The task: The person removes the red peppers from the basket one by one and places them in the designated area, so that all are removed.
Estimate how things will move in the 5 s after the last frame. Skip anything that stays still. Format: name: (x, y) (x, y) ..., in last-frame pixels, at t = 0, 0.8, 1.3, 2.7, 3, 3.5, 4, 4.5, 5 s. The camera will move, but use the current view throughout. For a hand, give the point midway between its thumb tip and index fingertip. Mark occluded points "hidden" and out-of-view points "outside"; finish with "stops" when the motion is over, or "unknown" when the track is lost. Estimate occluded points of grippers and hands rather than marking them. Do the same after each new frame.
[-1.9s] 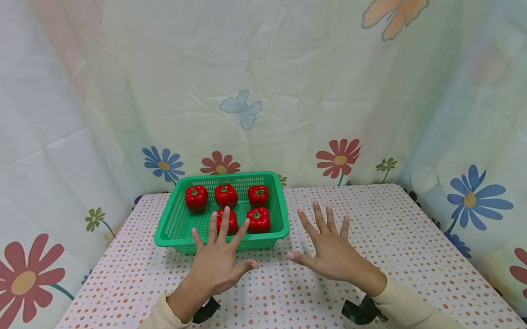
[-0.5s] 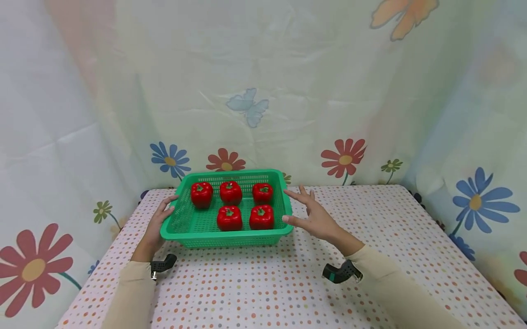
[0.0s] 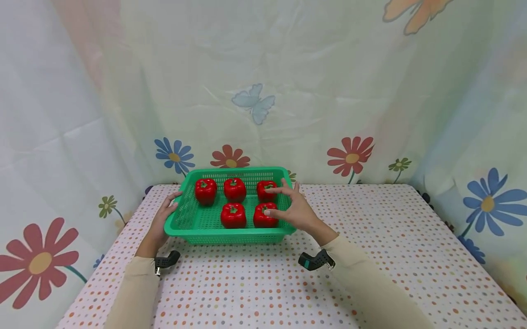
red bell pepper: (264, 217) (264, 217) (267, 215) (291, 187) (306, 183) (310, 186) (310, 190) stops
right hand: (278, 201) (276, 213) (278, 212) (301, 185) (317, 179) (323, 181) (323, 185) (322, 184) (314, 171)

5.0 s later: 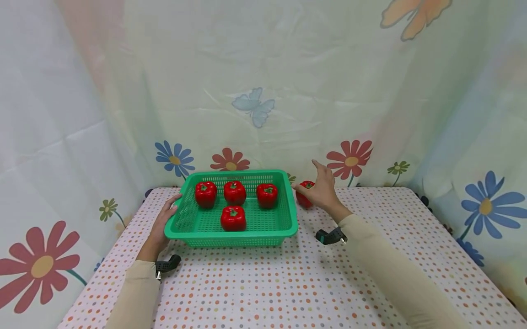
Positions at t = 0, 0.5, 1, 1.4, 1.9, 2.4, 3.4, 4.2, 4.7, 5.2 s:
red bell pepper: (233, 218) (233, 218) (233, 218) (232, 218) (232, 218) (236, 216) (245, 203) (278, 190) (313, 179) (340, 183)
right hand: (314, 173) (259, 193) (246, 212) (244, 215) (245, 218) (247, 215) (256, 202) (289, 189) (327, 177) (354, 178)

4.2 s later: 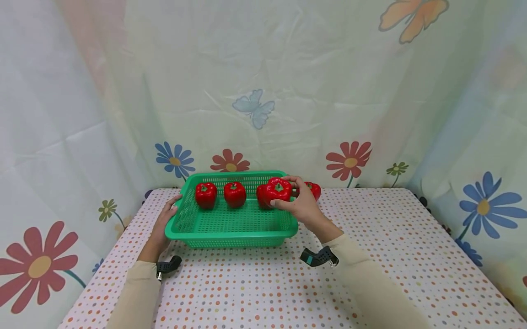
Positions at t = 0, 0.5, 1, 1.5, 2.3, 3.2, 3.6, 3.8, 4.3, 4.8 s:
red bell pepper: (278, 191) (313, 180) (340, 184) (339, 194) stops
right hand: (289, 190) (327, 177) (354, 179) (355, 188) (355, 190) (355, 184) (339, 173) (309, 168) (264, 174) (249, 182)

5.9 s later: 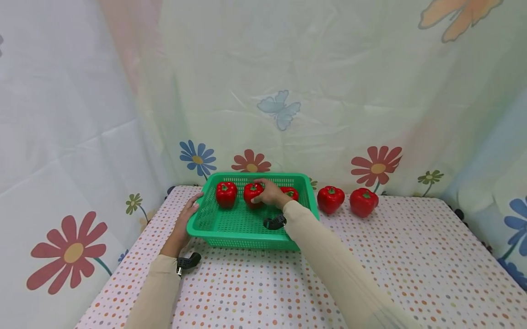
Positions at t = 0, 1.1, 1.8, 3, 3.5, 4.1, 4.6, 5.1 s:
red bell pepper: (254, 195) (252, 197) (255, 184) (347, 181) (399, 183) (403, 203) (400, 206) (399, 205)
right hand: (265, 191) (263, 197) (265, 185) (360, 180) (412, 178) (420, 198) stops

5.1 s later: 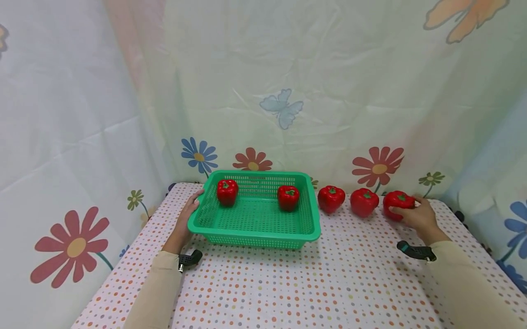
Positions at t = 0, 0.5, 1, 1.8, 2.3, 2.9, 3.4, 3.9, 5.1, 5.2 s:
red bell pepper: (288, 198) (288, 198) (288, 198) (288, 198) (281, 197) (280, 198) (277, 195) (277, 185) (296, 186) (299, 187)
right hand: (418, 201) (408, 179) (326, 182) (293, 192) (293, 194) (290, 197) (289, 194) (288, 186) (304, 185) (307, 185)

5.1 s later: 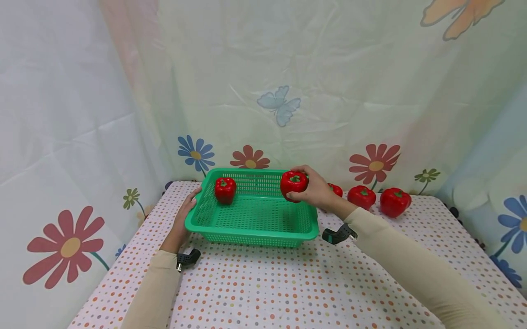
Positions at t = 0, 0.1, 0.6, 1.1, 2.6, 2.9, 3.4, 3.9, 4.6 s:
red bell pepper: (294, 185) (297, 185) (306, 187) (328, 189) (333, 222) (335, 222) stops
right hand: (302, 183) (305, 183) (316, 184) (337, 187) (341, 219) (343, 219) (327, 204) (270, 182) (246, 170)

